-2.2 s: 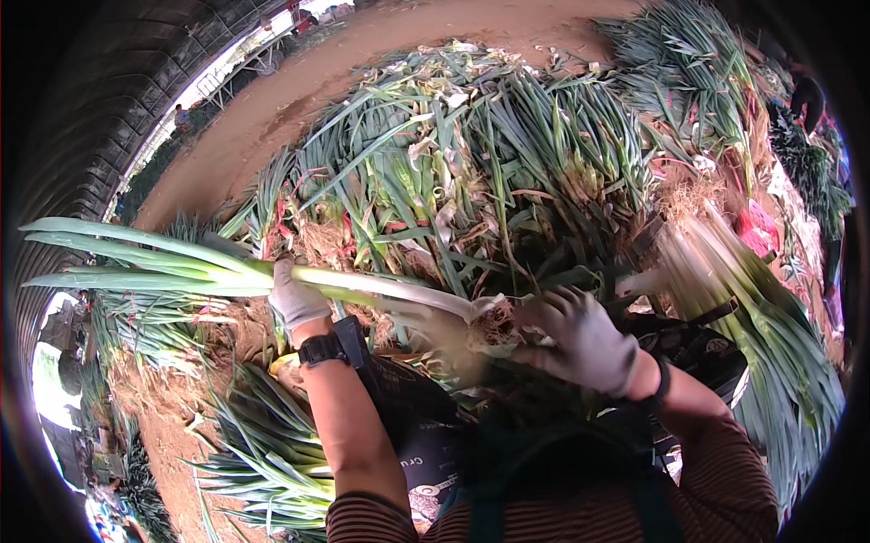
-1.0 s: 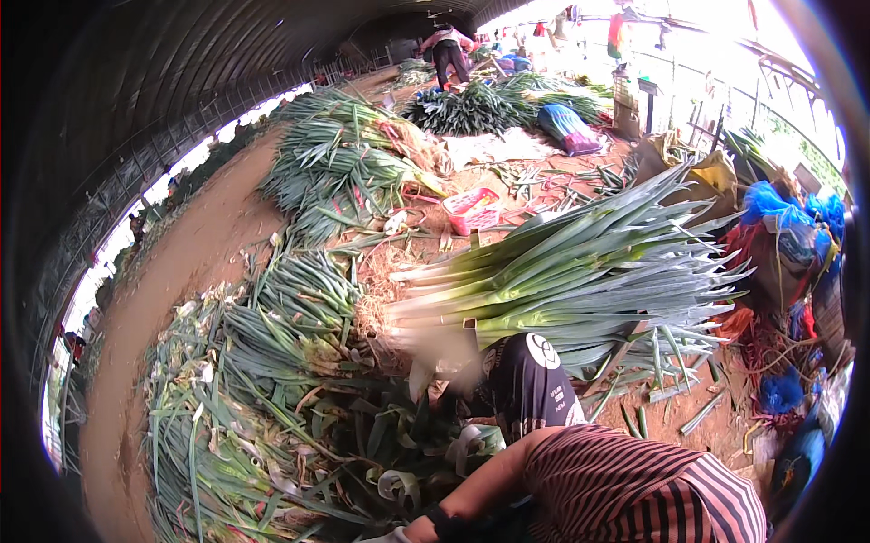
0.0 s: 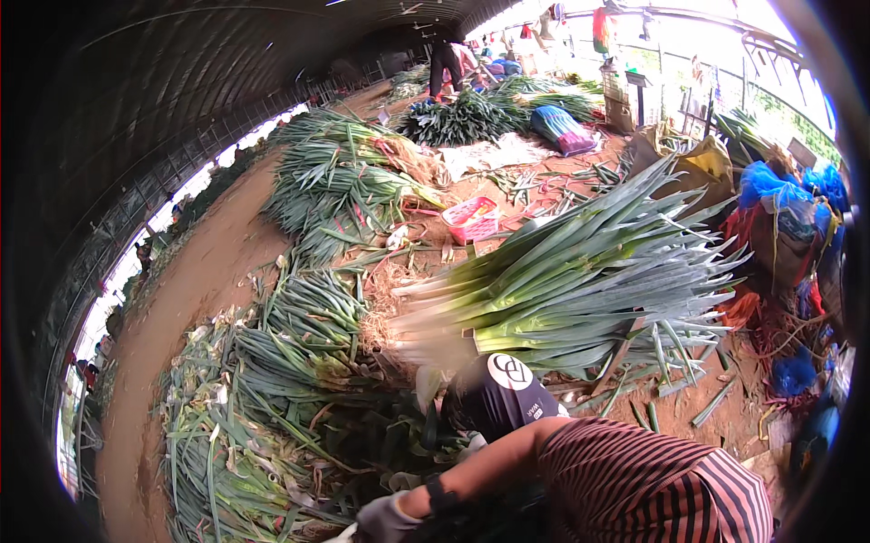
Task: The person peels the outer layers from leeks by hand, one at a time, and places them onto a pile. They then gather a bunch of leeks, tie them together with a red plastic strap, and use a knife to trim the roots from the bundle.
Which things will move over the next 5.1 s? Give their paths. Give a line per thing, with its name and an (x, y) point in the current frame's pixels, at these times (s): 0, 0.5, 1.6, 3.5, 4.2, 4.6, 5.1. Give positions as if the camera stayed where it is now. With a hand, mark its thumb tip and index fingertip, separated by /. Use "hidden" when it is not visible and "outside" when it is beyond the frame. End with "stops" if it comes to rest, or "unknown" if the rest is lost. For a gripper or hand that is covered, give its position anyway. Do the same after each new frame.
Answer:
pair of long white-stemmed leeks: (340, 536) hidden (271, 422) hidden (509, 201) (502, 273) (511, 291)
left hand: (278, 514)/(266, 491) (282, 512)/(275, 487) (287, 539)/(280, 514) (49, 341)/(55, 313) (472, 324)/(466, 319) (475, 333)/(469, 324) (474, 342)/(467, 328)
right hand: outside outside (247, 447)/(247, 456) (238, 285)/(227, 268) (553, 178)/(511, 165) (538, 276)/(508, 258) (533, 305)/(509, 291)

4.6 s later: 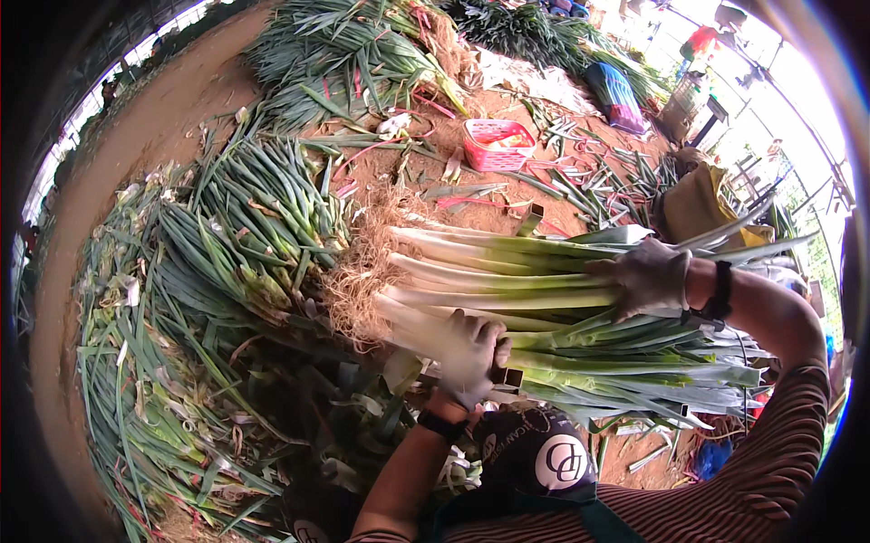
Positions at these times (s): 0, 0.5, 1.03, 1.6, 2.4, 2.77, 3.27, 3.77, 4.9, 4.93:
pair of long white-stemmed leeks: (571, 282) (570, 310) (549, 305) (555, 296) hidden hidden hidden hidden hidden hidden
thick leek with crinkled leaves: hidden hidden hidden hidden hidden (245, 331) (216, 370) (216, 508) outside outside
left hand: (500, 342)/(498, 328) (495, 355)/(495, 336) (452, 281)/(440, 276) (473, 264)/(455, 250) outside outside outside outside/(256, 522) outside outside
right hand: (618, 317)/(588, 267) (592, 345)/(565, 307) (577, 319)/(561, 298) (667, 308)/(665, 306) (292, 421)/(299, 406) (296, 365)/(301, 361) (256, 402)/(255, 401) outside/(338, 535) outside outside

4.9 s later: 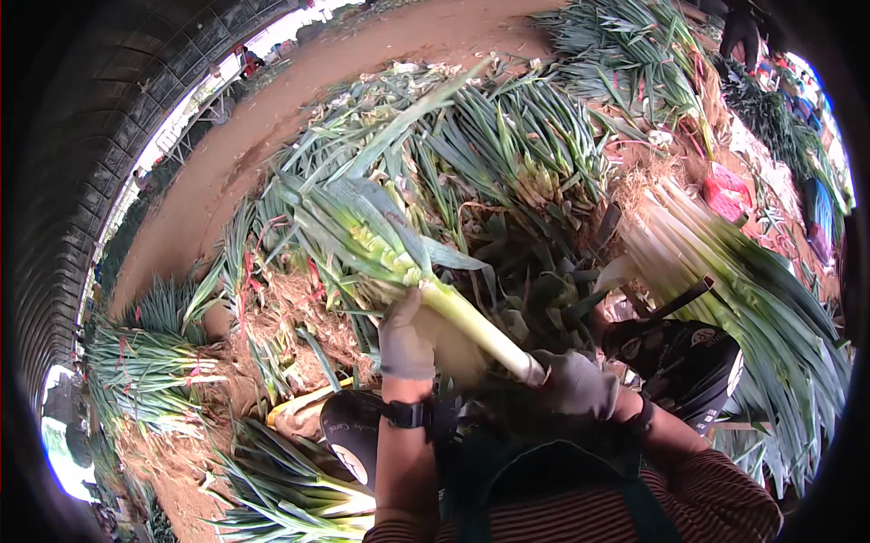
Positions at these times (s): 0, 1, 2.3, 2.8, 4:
thick leek with crinkled leaves: (419, 282) (383, 286) (376, 300) (403, 312) (365, 309)
left hand: (411, 290)/(419, 278) (383, 286)/(396, 276) (354, 316)/(362, 299) (391, 319)/(391, 307) (378, 340)/(400, 324)
right hand: (528, 406)/(525, 378) (509, 411)/(497, 388) (538, 389)/(548, 358) (528, 423)/(543, 408) (516, 422)/(521, 415)

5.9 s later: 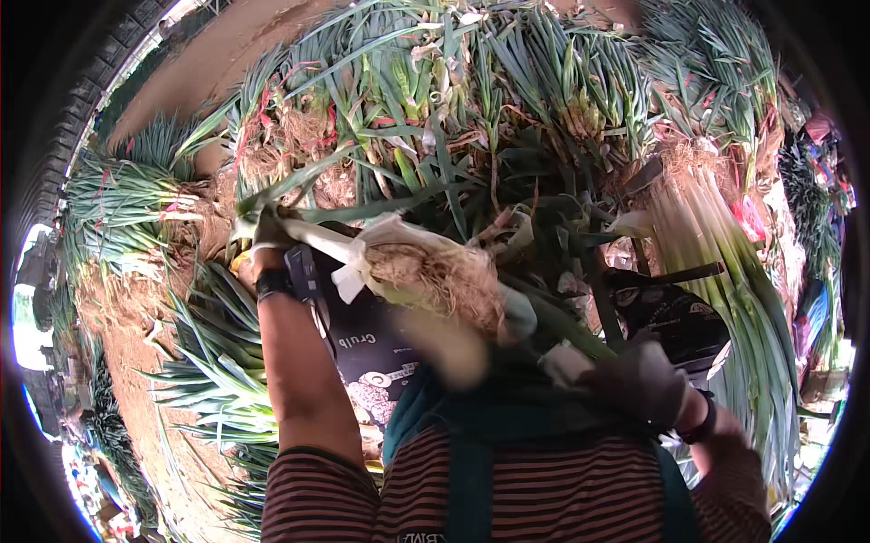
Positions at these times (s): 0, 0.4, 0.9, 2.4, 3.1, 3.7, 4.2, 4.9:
thick leek with crinkled leaves: (306, 233) (325, 216) (329, 223) (270, 275) (286, 279) (282, 273) (283, 285) (296, 287)
left hand: (261, 200)/(270, 211) (278, 179)/(293, 180) (273, 182)/(288, 182) (280, 277)/(266, 259) (273, 289)/(252, 272) (268, 285)/(254, 272) (258, 290)/(257, 278) (263, 322)/(245, 299)
right hand: (560, 374)/(563, 342) (442, 285)/(414, 260) (429, 345)/(439, 331) (409, 227)/(411, 212) (531, 157)/(520, 180) (416, 240)/(417, 219) (544, 183)/(555, 181) (462, 236)/(461, 219)

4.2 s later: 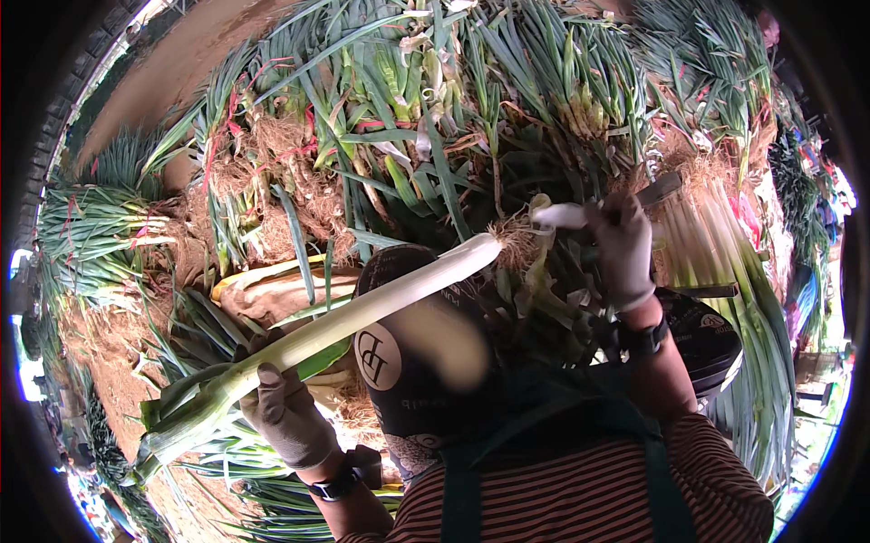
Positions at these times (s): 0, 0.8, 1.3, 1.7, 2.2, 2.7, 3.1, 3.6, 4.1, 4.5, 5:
thick leek with crinkled leaves: (285, 353) (306, 370) (321, 412) (353, 426) (295, 403) (252, 293) (321, 249) (192, 421) hidden hidden hidden
left hand: (257, 367)/(251, 345) (273, 410)/(243, 376) (258, 413)/(264, 428) (281, 422)/(275, 444) (231, 429)/(228, 405) (309, 307)/(311, 279) (399, 359)/(416, 333) (237, 437)/(249, 418) (278, 440)/(270, 439) (317, 180)/(318, 160) (452, 151)/(452, 154)
right hand: (583, 211)/(594, 209) (495, 279)/(495, 260) (499, 302)/(492, 275) (500, 300)/(488, 286) (528, 297)/(512, 228) (614, 255)/(606, 246) (412, 137)/(421, 68) (555, 135)/(560, 138) (509, 217)/(517, 209) (510, 258)/(521, 248) (552, 175)/(555, 178)

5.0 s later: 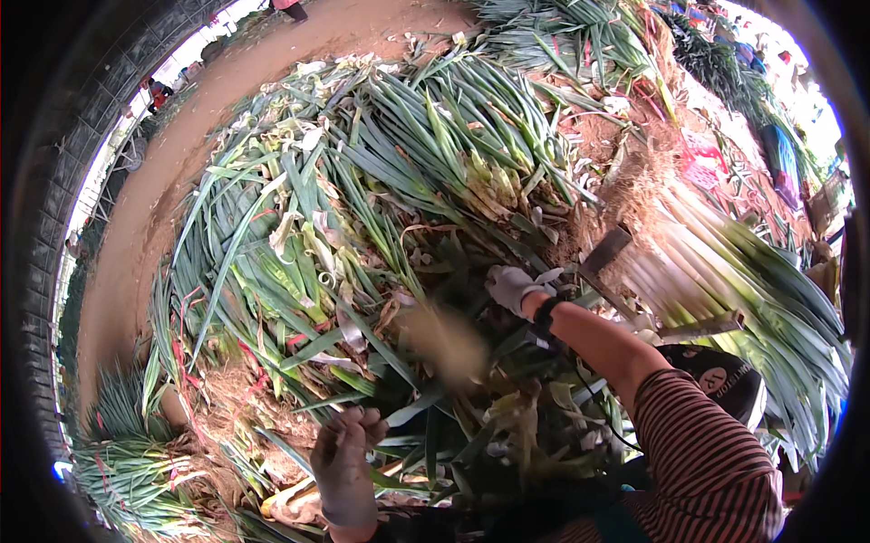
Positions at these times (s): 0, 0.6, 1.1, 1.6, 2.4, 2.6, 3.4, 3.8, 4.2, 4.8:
leek with long straight fanned leaves: (442, 214) (434, 241) (388, 280) (297, 400) (275, 379) (303, 439) (352, 432) (309, 446) (319, 478) (297, 509)
left hand: (352, 422)/(357, 414) (362, 416)/(368, 409) (357, 408)/(364, 398) (353, 421)/(348, 408) (511, 479)/(505, 462) (367, 492)/(364, 470) (354, 448)/(357, 424) (294, 465)/(283, 444) (290, 482)/(293, 453) (284, 471)/(299, 464)
right hand: (488, 282)/(493, 279) (470, 289)/(475, 283) (441, 392)/(445, 369) (478, 468)/(487, 441) (535, 485)/(514, 440) (548, 483)/(524, 450) (434, 487)/(433, 460) (556, 387)/(566, 352) (515, 504)/(498, 493) (536, 542)/(533, 523)

